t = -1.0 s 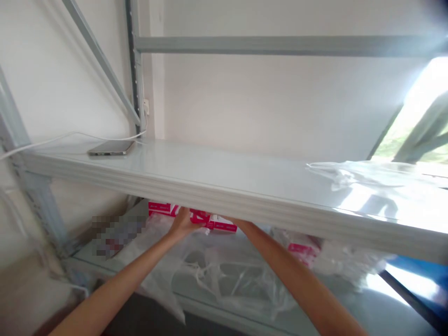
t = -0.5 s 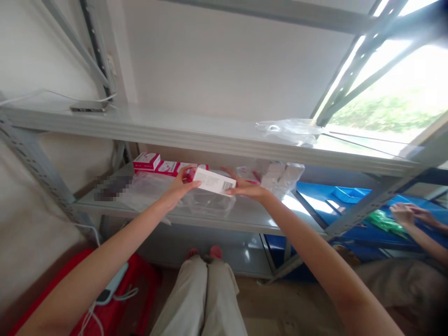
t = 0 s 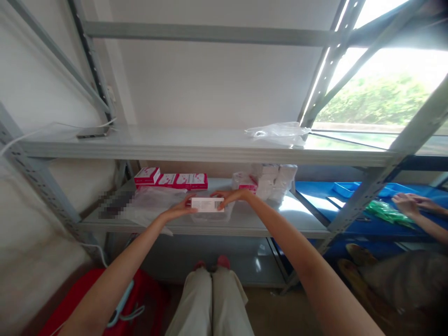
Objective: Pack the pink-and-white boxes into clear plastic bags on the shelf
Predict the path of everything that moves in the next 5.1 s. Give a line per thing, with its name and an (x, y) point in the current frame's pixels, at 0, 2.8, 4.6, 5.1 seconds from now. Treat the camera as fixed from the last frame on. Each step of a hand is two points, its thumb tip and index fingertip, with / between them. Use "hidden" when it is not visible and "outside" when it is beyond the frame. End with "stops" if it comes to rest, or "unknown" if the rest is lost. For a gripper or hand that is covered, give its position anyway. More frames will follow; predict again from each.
pink-and-white box: (206, 203) (217, 217) (217, 217) (221, 222)
clear plastic bag: (211, 214) (215, 207) (218, 214) (221, 217)
left hand: (197, 212)/(198, 196) (216, 188)/(217, 187) (235, 197)/(235, 194) (222, 213)/(221, 209)
right hand: (221, 211)/(209, 200) (212, 188)/(211, 186) (219, 198)/(220, 202) (222, 199)/(223, 207)

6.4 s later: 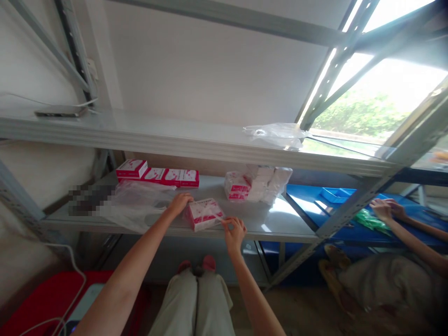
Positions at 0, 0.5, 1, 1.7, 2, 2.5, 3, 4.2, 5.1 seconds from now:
pink-and-white box: (205, 214) (205, 213) (207, 215) (217, 207) (242, 181) stops
clear plastic bag: (206, 213) (206, 212) (206, 213) (216, 205) (242, 181) stops
left hand: (189, 204)/(193, 206) (179, 209)/(180, 204) (198, 236)/(187, 221) (208, 222)/(206, 212) (235, 191)/(231, 180) (239, 199)/(236, 185) (237, 198)/(235, 184) (237, 198)/(235, 182) (231, 201)/(229, 186)
right hand: (224, 220)/(223, 224) (235, 205)/(227, 198) (229, 213)/(223, 209) (225, 218)/(228, 205) (246, 188)/(254, 180) (251, 193)/(253, 186) (248, 192)/(254, 183) (249, 193)/(251, 184) (252, 195)/(254, 189)

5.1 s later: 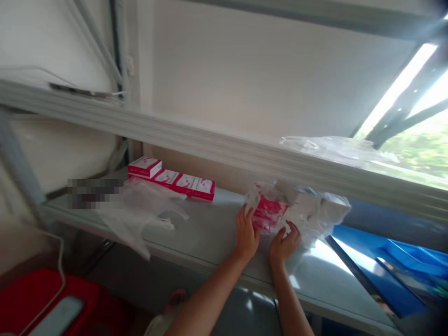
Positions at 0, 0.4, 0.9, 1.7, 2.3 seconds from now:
clear plastic bag: hidden (149, 205) (149, 205) (147, 206) (157, 211)
left hand: (252, 230)/(253, 209) (178, 232)/(178, 216) (143, 222)/(145, 220) (131, 222)/(133, 224) (181, 225)/(182, 230)
right hand: (285, 229)/(287, 221) (258, 247)/(267, 236) (255, 252)/(261, 242) (255, 253)/(259, 243) (210, 250)/(214, 229)

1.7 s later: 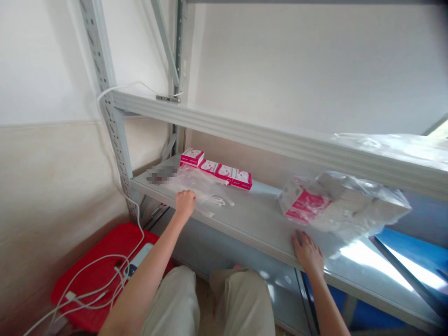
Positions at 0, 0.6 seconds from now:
clear plastic bag: (196, 189) (210, 192)
left hand: (195, 197)/(195, 199) (244, 202)/(244, 206)
right hand: (295, 237)/(299, 231) (268, 223)/(271, 208)

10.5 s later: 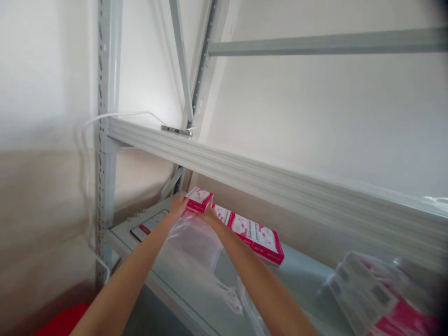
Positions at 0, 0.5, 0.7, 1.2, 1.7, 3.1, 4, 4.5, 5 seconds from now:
pink-and-white box: (198, 199) (210, 205) (238, 219) outside outside outside outside (314, 324) (315, 321)
clear plastic bag: (253, 308) (253, 308) (253, 308) (253, 308) (253, 308) (291, 325) outside (296, 312) (298, 307)
left hand: (189, 196)/(189, 195) (205, 202)/(204, 190) (230, 226)/(227, 196) outside outside/(342, 319) (275, 297)/(276, 292) outside/(323, 312) (288, 318)/(305, 306) (290, 319)/(304, 305)

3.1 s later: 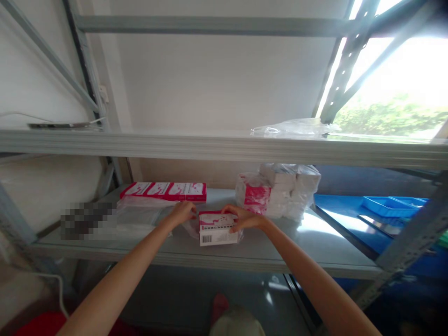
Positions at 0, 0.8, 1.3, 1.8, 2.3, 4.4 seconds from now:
pink-and-white box: (218, 228) (210, 220) (207, 216) (208, 214) (204, 217) (194, 229)
clear plastic bag: (211, 227) (215, 224) (213, 219) (213, 216) (212, 219) (190, 218)
left hand: (193, 216)/(195, 214) (205, 225)/(206, 207) (201, 222)/(208, 212) (201, 222)/(208, 211) (189, 218)/(199, 204) (172, 199)/(175, 197)
right hand: (231, 235)/(221, 216) (219, 226)/(214, 207) unknown

